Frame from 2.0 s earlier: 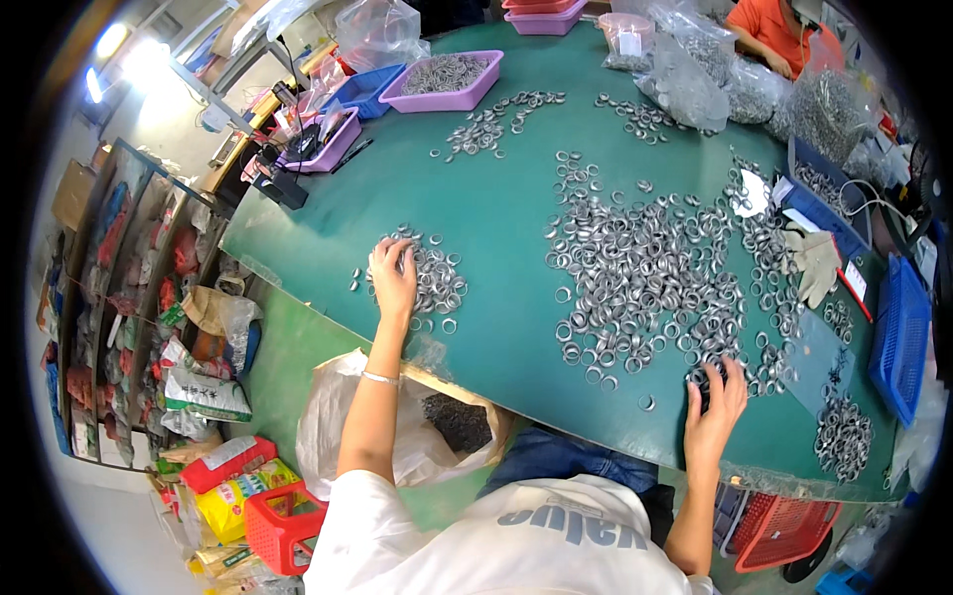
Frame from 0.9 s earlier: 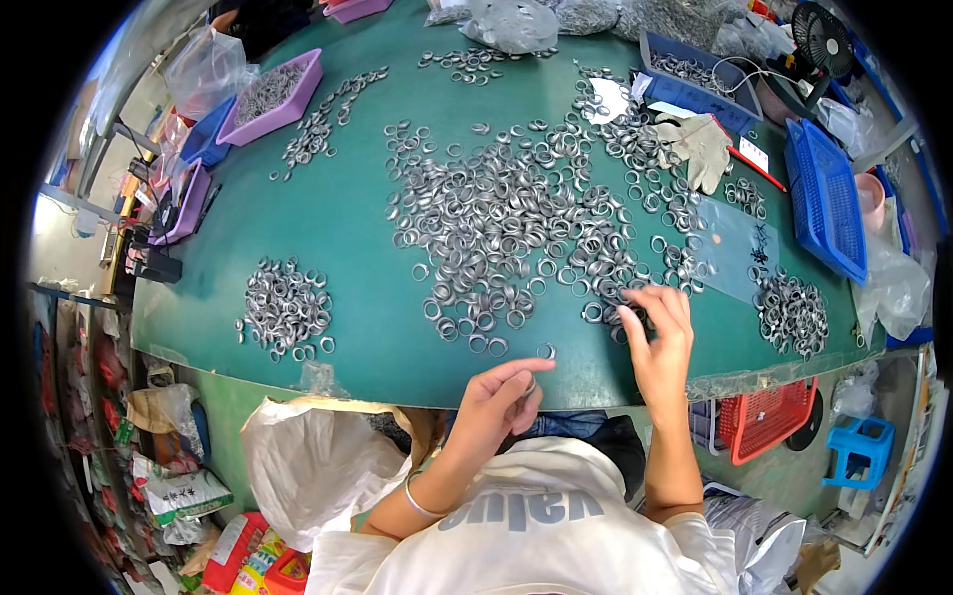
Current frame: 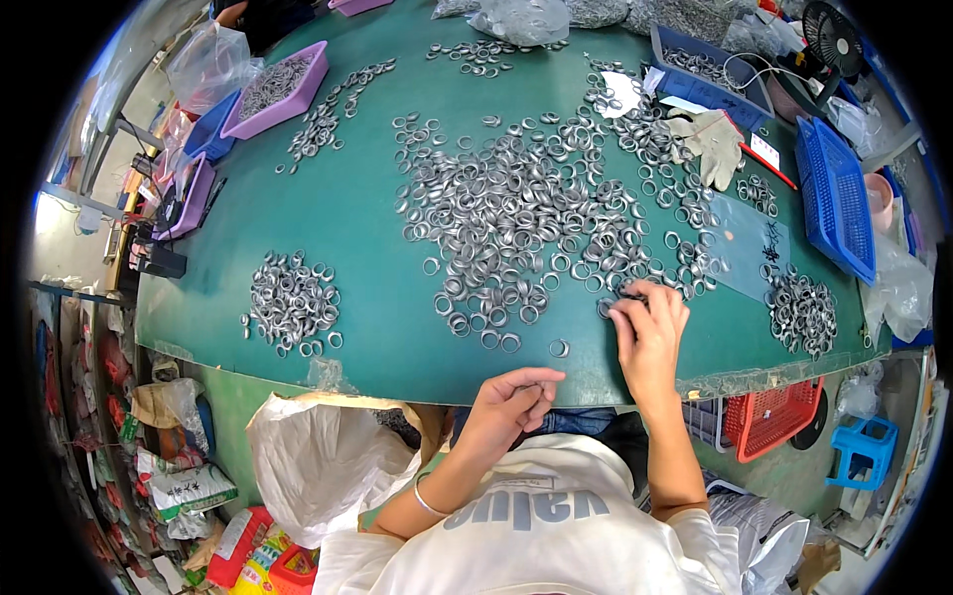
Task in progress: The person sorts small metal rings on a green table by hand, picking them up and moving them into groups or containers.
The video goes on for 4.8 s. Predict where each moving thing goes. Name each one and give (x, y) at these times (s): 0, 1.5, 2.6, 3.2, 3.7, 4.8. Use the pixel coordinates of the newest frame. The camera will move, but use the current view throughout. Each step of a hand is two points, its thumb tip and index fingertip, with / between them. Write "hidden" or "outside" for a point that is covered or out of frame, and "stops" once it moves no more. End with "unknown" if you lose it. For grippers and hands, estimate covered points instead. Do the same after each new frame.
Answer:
bunch of metal rings: hidden hidden (529, 370) hidden hidden (571, 375)
silver metal ring: (560, 348) (560, 348) hidden (556, 394) (563, 381) hidden
left hand: (542, 382)/(560, 369) (542, 385)/(557, 363) (548, 350)/(549, 338) (511, 337)/(518, 329) (501, 351)/(519, 344) (589, 369)/(602, 354)
right hand: (615, 318)/(620, 307) (617, 322)/(616, 307) (561, 338)/(556, 325) (561, 392)/(563, 377) (566, 384)/(569, 371) (602, 365)/(602, 361)

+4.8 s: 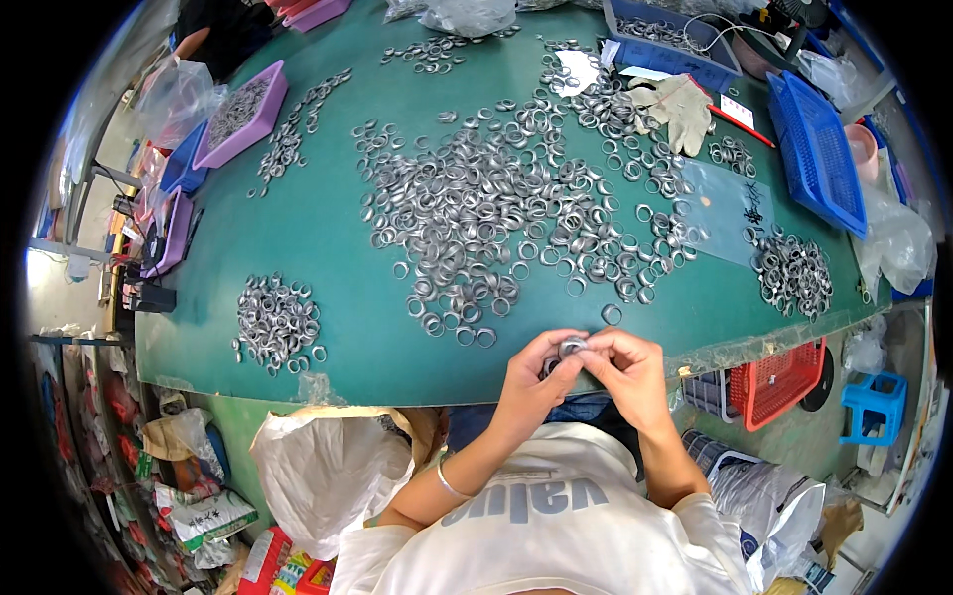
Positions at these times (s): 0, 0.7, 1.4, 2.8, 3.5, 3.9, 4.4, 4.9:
bunch of metal rings: (552, 363) (558, 384) (551, 358) (553, 358) (570, 365) (567, 375) (566, 350) (568, 364)
left hand: (570, 356)/(582, 339) (565, 343)/(584, 350) (574, 350)/(584, 342) (582, 358)/(589, 342) (592, 356)/(599, 335) (586, 346)/(597, 334) (588, 346)/(596, 327) (572, 334)/(588, 325)
right hand: (583, 351)/(582, 346) (585, 374)/(583, 361) (594, 357)/(592, 356) (618, 330)/(621, 330) (627, 316)/(632, 314) (640, 290)/(649, 285) (607, 332)/(608, 326) (658, 284)/(663, 281)

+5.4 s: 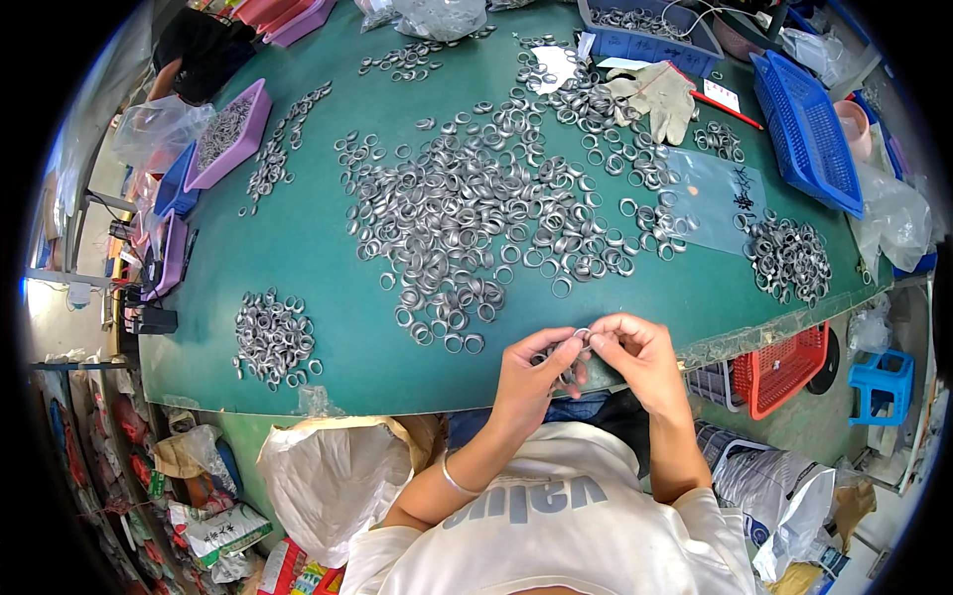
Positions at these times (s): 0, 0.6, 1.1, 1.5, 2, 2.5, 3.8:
bunch of metal rings: (554, 357) (352, 358) hidden hidden hidden hidden hidden
left hand: (571, 343)/(582, 335) (343, 338)/(349, 330) (295, 343)/(294, 322) (379, 383)/(377, 359) (522, 365)/(541, 351) (557, 364)/(548, 321) (524, 353)/(545, 338)
right hand: (594, 344)/(589, 338) (626, 281)/(631, 269) (628, 278)/(632, 270) (624, 301)/(618, 300) (601, 279)/(599, 266) (574, 320)/(575, 318) (574, 287)/(575, 283)

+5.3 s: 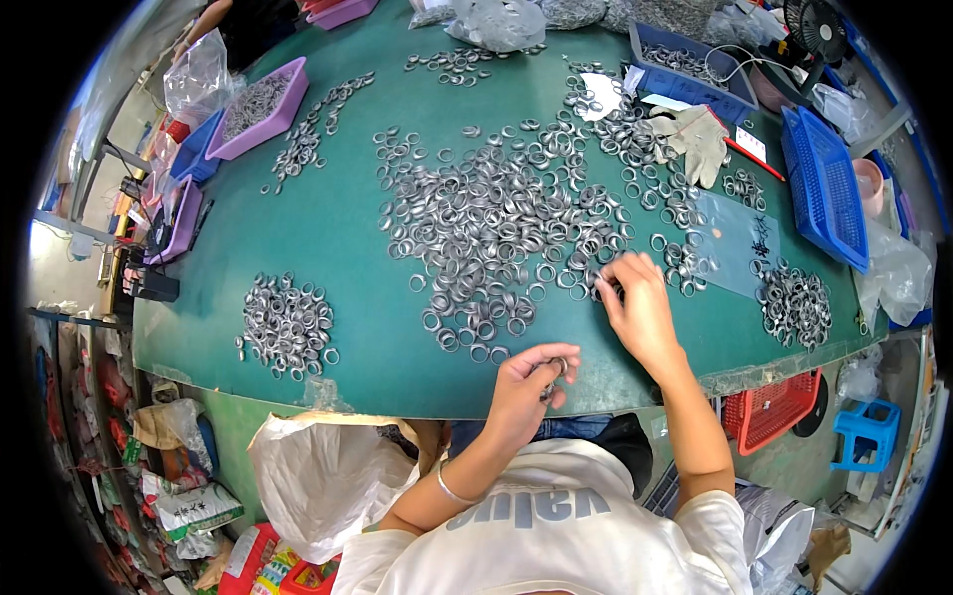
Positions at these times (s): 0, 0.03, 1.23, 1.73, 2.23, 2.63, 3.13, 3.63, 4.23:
bunch of metal rings: (549, 381) (549, 376) (555, 388) (538, 396) (539, 405) (533, 404) (526, 401) (536, 393) (538, 400)
silver metal ring: hidden hidden hidden hidden hidden hidden (585, 331) (599, 353) (598, 386)
left hand: (561, 362)/(575, 349) (559, 359)/(572, 346) (565, 365)/(580, 349) (548, 368)/(561, 352) (554, 374)/(563, 357) (559, 372)/(567, 363) (540, 357)/(559, 353) (543, 354)/(563, 346) (559, 382)/(575, 367)
right hand: (600, 288)/(604, 284) (600, 295)/(601, 291) (590, 272)/(600, 227) (591, 352)/(581, 325) (599, 276)/(600, 271) (592, 341)/(591, 341) (590, 334)/(596, 332) (609, 345)/(593, 343) (625, 378)/(583, 373)

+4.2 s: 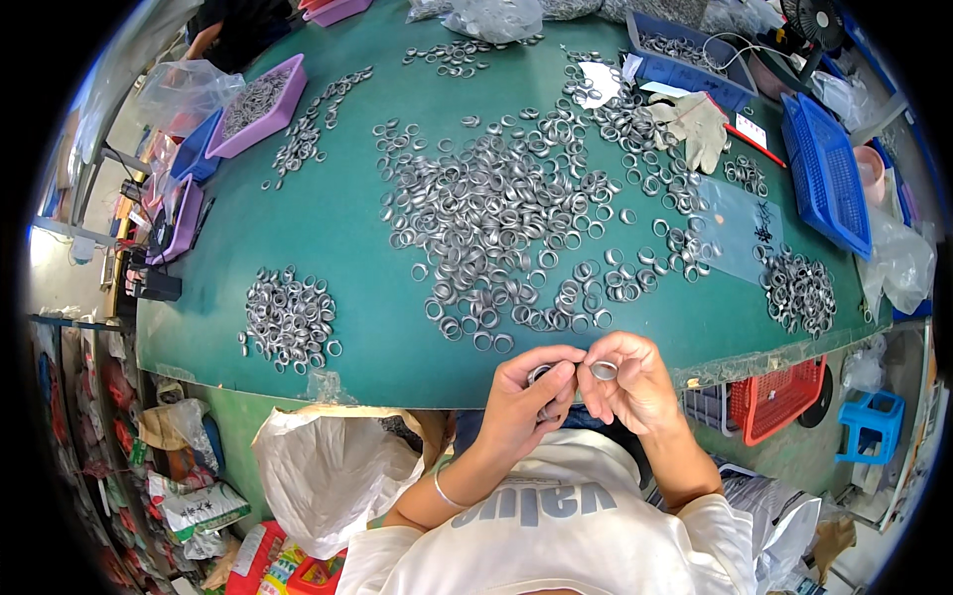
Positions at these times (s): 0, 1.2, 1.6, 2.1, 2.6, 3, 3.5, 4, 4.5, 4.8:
bunch of metal rings: (542, 387) (551, 394) (558, 403) (561, 407) stops
silver metal ring: (603, 370) (616, 387) (625, 398) (627, 403) (626, 403) (622, 400) (620, 404) (625, 402) (632, 414) (630, 413)
left hand: (563, 367)/(579, 352) (596, 394)/(605, 372) (604, 405)/(613, 388) (610, 412)/(613, 401) (611, 413)/(612, 405) stops
right hand: (630, 362)/(587, 358) (644, 371)/(607, 385) (653, 387)/(621, 397) (659, 391)/(626, 389) (660, 386)/(623, 389) (636, 370)/(616, 385) (623, 371)/(616, 381) (628, 394)/(629, 379) (612, 424)/(633, 395) (610, 426)/(633, 396)

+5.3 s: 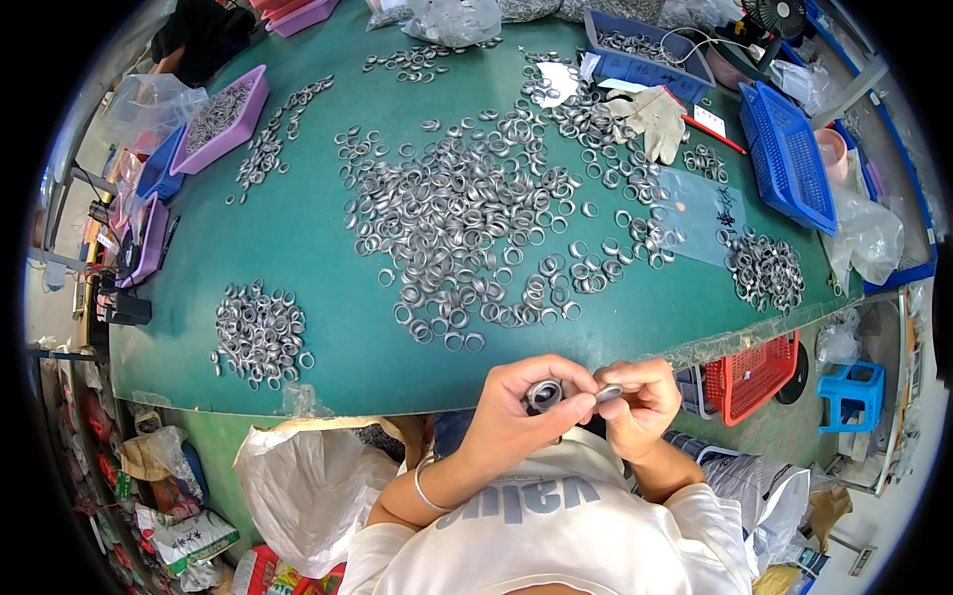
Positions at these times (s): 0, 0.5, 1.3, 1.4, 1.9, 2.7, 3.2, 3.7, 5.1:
bunch of metal rings: (542, 396) (507, 382) (507, 381) (498, 384) (519, 395) (518, 386) (514, 388) (527, 381) (537, 366)
silver metal ring: hidden hidden (582, 293) (575, 298) (564, 352) (545, 366) hidden hidden hidden
left hand: (589, 399)/(591, 390) (518, 340)/(537, 327) (510, 345)/(519, 322) (501, 347)/(512, 326) (514, 353)/(540, 348) (533, 358)/(548, 352) (521, 355)/(536, 345) (535, 350)/(545, 349) (562, 364)/(565, 339)
right hand: (589, 401)/(607, 375) (668, 105)/(656, 113) (585, 310)/(589, 277) (582, 310)/(586, 288) (572, 357)/(572, 355) (558, 364)/(553, 361) (572, 334)/(571, 324) (603, 286)/(604, 278) (575, 356)/(564, 361)

